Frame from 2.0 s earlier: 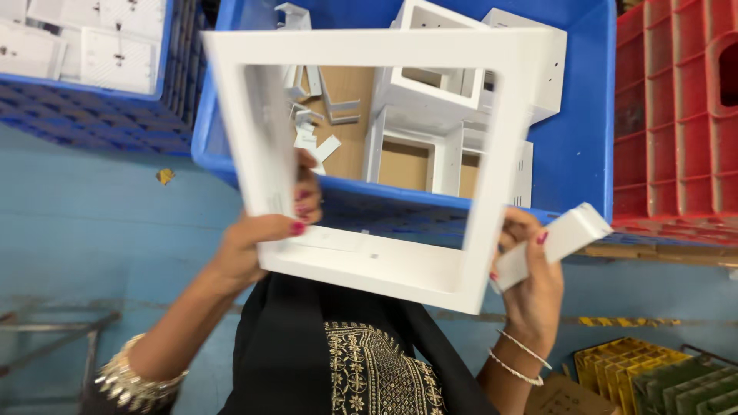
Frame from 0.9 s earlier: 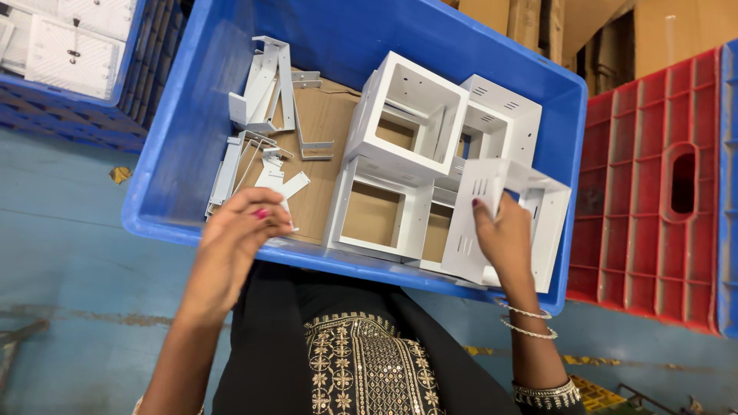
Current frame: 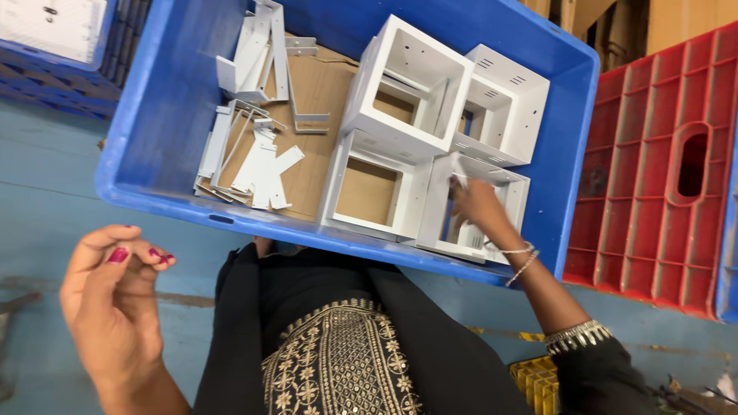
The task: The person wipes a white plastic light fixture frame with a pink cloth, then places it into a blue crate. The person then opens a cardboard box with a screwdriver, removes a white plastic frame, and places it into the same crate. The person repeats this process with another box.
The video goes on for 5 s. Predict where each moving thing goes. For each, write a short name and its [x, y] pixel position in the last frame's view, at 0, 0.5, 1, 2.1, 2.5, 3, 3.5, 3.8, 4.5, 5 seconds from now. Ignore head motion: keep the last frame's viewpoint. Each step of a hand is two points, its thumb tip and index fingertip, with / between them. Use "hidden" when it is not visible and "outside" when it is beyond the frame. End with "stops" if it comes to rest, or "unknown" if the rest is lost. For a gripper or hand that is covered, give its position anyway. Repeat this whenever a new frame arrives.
white square fixture frame: [473, 210] [474, 210] [473, 210] [452, 239] [452, 239] [452, 239] hidden hidden hidden hidden
small white metal bracket: [460, 184] [492, 217] [491, 229] [298, 40] [308, 51] hidden hidden hidden hidden hidden
left hand: [123, 256]/[137, 238] [446, 238]/[458, 229] [418, 239]/[429, 227] [229, 172]/[226, 171] [216, 169]/[214, 171] [224, 175]/[223, 170] [325, 300]/[336, 283] [259, 374]/[263, 366] outside outside
right hand: [458, 186]/[460, 191] [506, 218]/[496, 215] [496, 237]/[504, 227] [263, 80]/[280, 72] [292, 82]/[296, 78] [237, 114]/[236, 112] [159, 374]/[156, 371] outside outside outside

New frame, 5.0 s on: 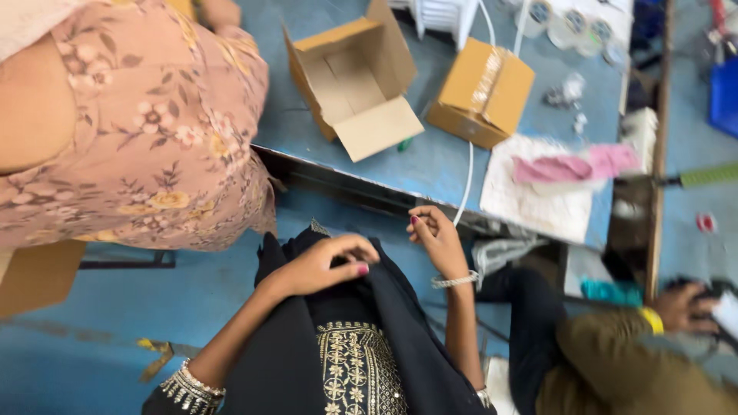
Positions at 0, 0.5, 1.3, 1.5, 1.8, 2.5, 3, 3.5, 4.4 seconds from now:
empty small cardboard box: [352, 81] [352, 87] [362, 43] [361, 52] [361, 49] [363, 25] [354, 27] [347, 31] [517, 61]
left hand: [360, 267]/[367, 256] [327, 107]/[297, 70] [328, 48]/[302, 26] [312, 39]/[301, 32] [301, 39]/[292, 57] [345, 36]/[340, 9] [328, 11]/outside [341, 46]/[328, 16] [489, 82]/[490, 40]
right hand: [411, 217]/[408, 211] [399, 115]/[412, 102] [389, 78]/[382, 72] [387, 43]/[381, 20] [388, 47]/[380, 33] [439, 6]/outside [392, 38]/[395, 22] [355, 49]/[364, 18] [539, 79]/[562, 70]

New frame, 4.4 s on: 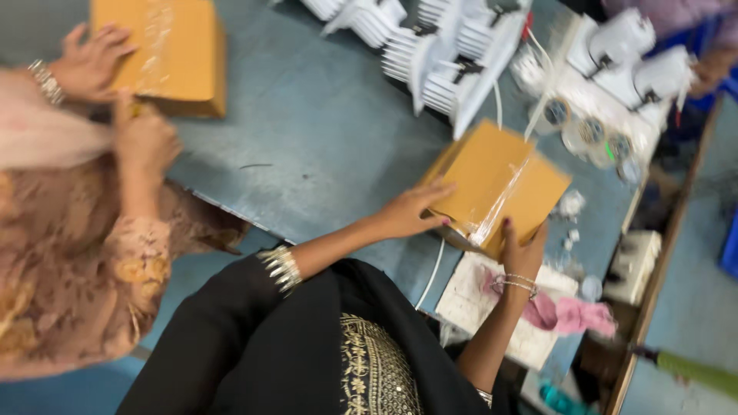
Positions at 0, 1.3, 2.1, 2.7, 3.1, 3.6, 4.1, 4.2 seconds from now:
left hand: [446, 221]/[457, 176] outside outside outside outside outside outside outside
right hand: [512, 220]/[542, 213] outside outside outside outside outside outside outside

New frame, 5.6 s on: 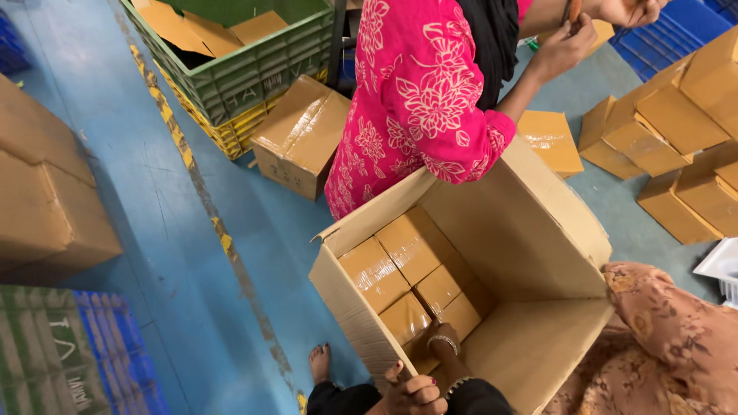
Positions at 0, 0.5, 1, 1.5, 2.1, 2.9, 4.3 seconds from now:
taped small cardboard box: [409, 329] [414, 327] [413, 333] [453, 303] [583, 384] outside outside
right hand: [423, 314]/[434, 331] [429, 308]/[441, 320] [451, 296]/[466, 303] [468, 283]/[485, 285] outside outside outside

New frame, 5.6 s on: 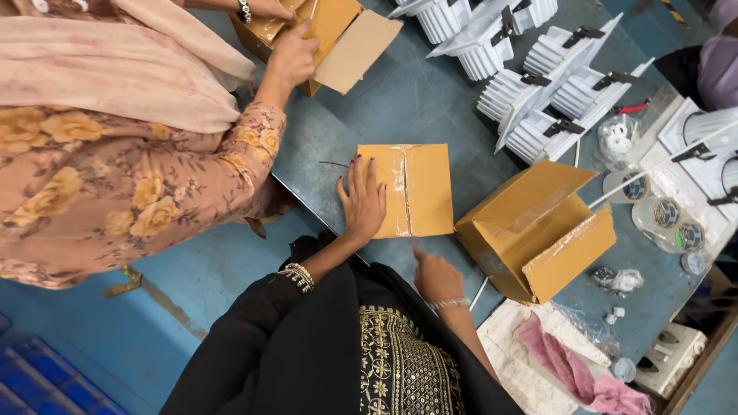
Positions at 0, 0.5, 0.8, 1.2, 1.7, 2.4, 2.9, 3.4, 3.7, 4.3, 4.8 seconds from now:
taped small cardboard box: [401, 190] [407, 192] [408, 193] [407, 191] [409, 192] [399, 202] [402, 197] [408, 180] stops
green-handled screwdriver: hidden [431, 234] [437, 188] [432, 185] [432, 183] [440, 200] [417, 263] [427, 245] [420, 243] [412, 246] [405, 263]
left hand: [384, 186]/[371, 159] [396, 206]/[409, 196] [396, 210]/[410, 197] [386, 197]/[406, 199] [391, 204]/[410, 197] [420, 218]/[406, 220] [421, 212]/[408, 217] [430, 191]/[416, 199] [429, 191]/[414, 198] [425, 190]/[411, 195] [428, 195]/[416, 184]
right hand: [421, 271]/[412, 261] [427, 248]/[438, 229] [434, 201]/[445, 184] [432, 197]/[447, 178] [432, 196]/[447, 178] [435, 208]/[436, 203] [416, 269]/[410, 283] [425, 252]/[414, 263] [418, 250]/[407, 260] [408, 253]/[397, 261] [399, 268]/[391, 272]

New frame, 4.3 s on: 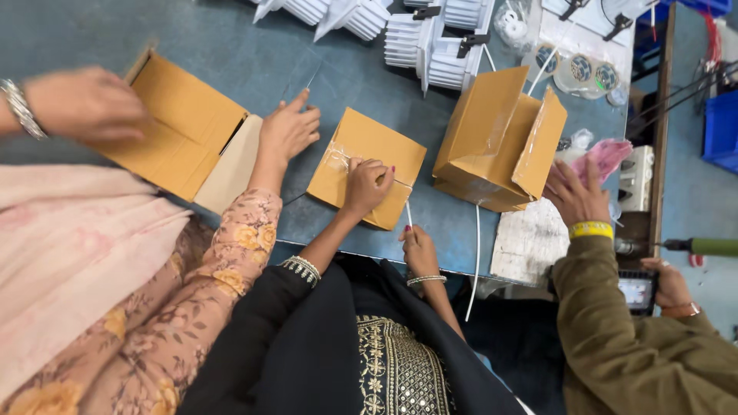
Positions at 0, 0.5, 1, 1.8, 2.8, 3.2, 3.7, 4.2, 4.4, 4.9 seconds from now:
taped small cardboard box: [367, 167] [366, 169] [364, 175] [380, 164] [379, 166] [381, 168] [377, 164] [388, 167] [387, 173] [371, 175]
green-handled screwdriver: [409, 222] [414, 239] [392, 252] [389, 235] [395, 226] [402, 227] [409, 227] stops
left hand: [394, 169]/[384, 180] [395, 170]/[378, 166] [389, 183]/[375, 170] [401, 156]/[398, 159] [396, 158]/[393, 161] [385, 157]/[395, 161] [387, 157]/[393, 154] [401, 172]/[380, 128] [384, 179]/[361, 131] [367, 181]/[346, 133]
right hand: [407, 229]/[401, 241] [409, 247]/[403, 254] [394, 260]/[385, 251] [391, 239]/[378, 239] [396, 233]/[394, 238] [433, 224]/[443, 219] [381, 191]/[427, 175] [447, 199]/[440, 196] [444, 206]/[437, 200] [422, 210]/[424, 207]

